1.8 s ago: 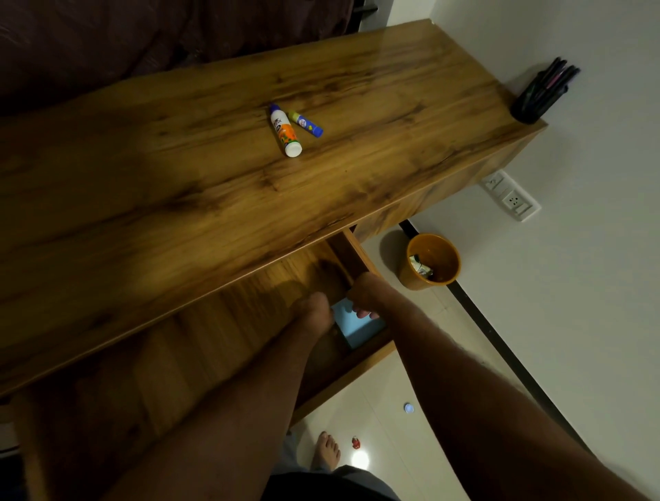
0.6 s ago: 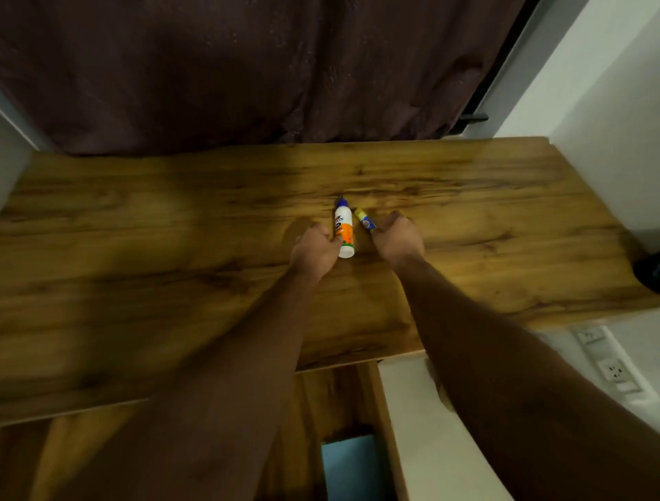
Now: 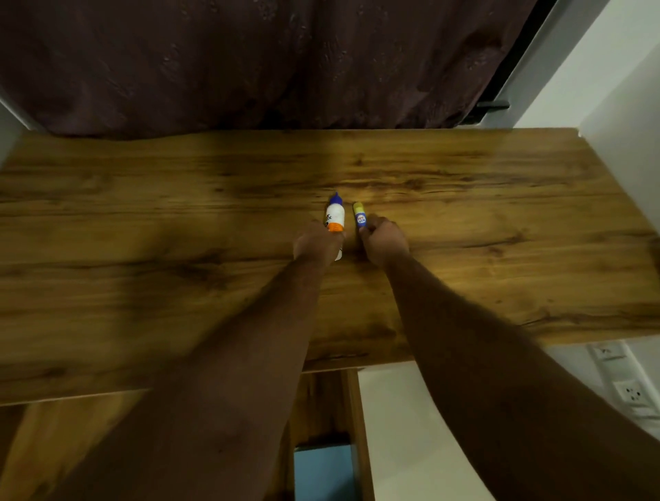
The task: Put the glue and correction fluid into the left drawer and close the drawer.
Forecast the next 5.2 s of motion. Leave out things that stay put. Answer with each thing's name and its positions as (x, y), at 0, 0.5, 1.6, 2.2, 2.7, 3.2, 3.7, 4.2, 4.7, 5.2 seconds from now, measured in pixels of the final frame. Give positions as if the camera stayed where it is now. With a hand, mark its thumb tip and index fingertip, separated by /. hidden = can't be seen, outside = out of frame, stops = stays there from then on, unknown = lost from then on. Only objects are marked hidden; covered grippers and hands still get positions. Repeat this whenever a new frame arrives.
white and orange glue bottle with blue cap: (335, 223) (310, 262) (285, 404) (288, 402) (302, 400) (313, 398) stops
blue and yellow glue stick: (361, 219) (342, 274) (316, 411) (320, 397) (320, 414) (333, 396) (338, 391) stops
left hand: (345, 231)/(321, 229) (315, 279)/(310, 273) (290, 428)/(283, 410) (295, 422)/(284, 410) (312, 422)/(293, 403) (311, 416)/(306, 402) (314, 417)/(304, 408) (307, 432)/(299, 420) (279, 444)/(281, 426) (270, 474)/(274, 460)
right hand: (362, 226)/(369, 225) (342, 286)/(343, 291) (319, 435)/(326, 432) (323, 420)/(326, 421) (331, 432)/(338, 425) (314, 446)/(321, 430) (317, 439)/(321, 432) (320, 444)/(323, 433) (295, 448)/(293, 452) (289, 485)/(293, 474)

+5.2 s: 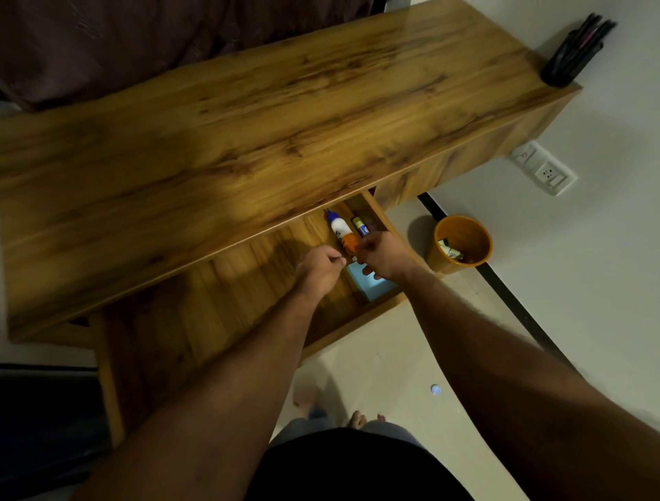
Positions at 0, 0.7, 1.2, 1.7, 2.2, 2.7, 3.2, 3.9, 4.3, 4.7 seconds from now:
small red object: hidden (382, 420) (382, 420) (382, 420) (382, 420) (382, 420) (382, 420) (385, 415) (413, 413) (414, 411)
left hand: (342, 258)/(340, 255) (406, 315)/(399, 313) (423, 418)/(418, 411) (432, 435)/(429, 433) (466, 453)/(464, 458) (461, 446)/(455, 446) (420, 444)/(412, 440) (387, 417)/(383, 414) (420, 412)/(417, 411) (420, 411)/(416, 406)
right hand: (358, 249)/(357, 251) (410, 319)/(409, 323) (457, 447)/(450, 447) (479, 471)/(474, 468) (528, 464)/(531, 471) (508, 451)/(506, 453) (464, 425)/(463, 426) (438, 415)/(440, 416) (437, 400)/(436, 382) (433, 397)/(431, 392)

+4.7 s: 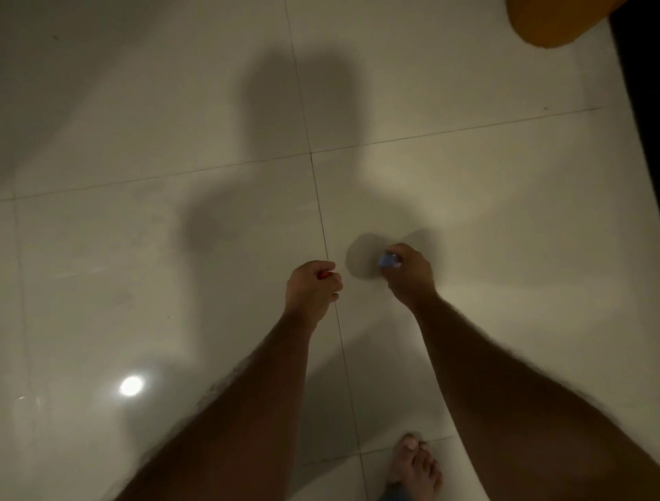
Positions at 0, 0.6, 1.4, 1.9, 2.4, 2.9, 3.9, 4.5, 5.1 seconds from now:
small red object: (325, 274) (108, 65) hidden hidden hidden hidden hidden hidden hidden

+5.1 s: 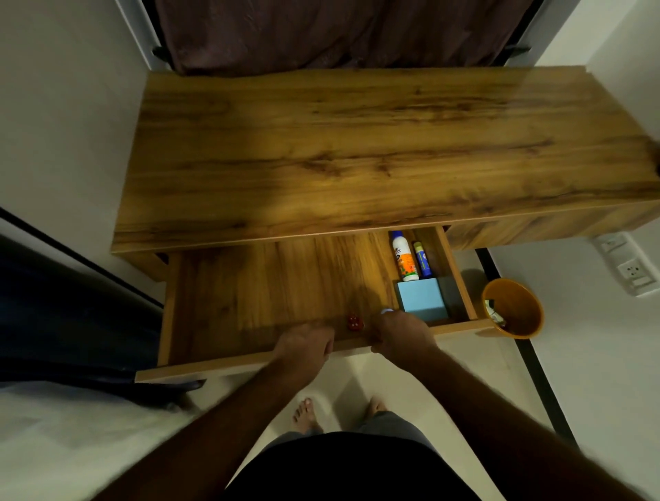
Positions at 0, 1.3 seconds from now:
wooden drawer: (309, 300) (305, 254)
left hand: (329, 347)/(331, 348) (312, 235)/(310, 206)
right hand: (370, 342)/(376, 327) (349, 235)/(338, 205)

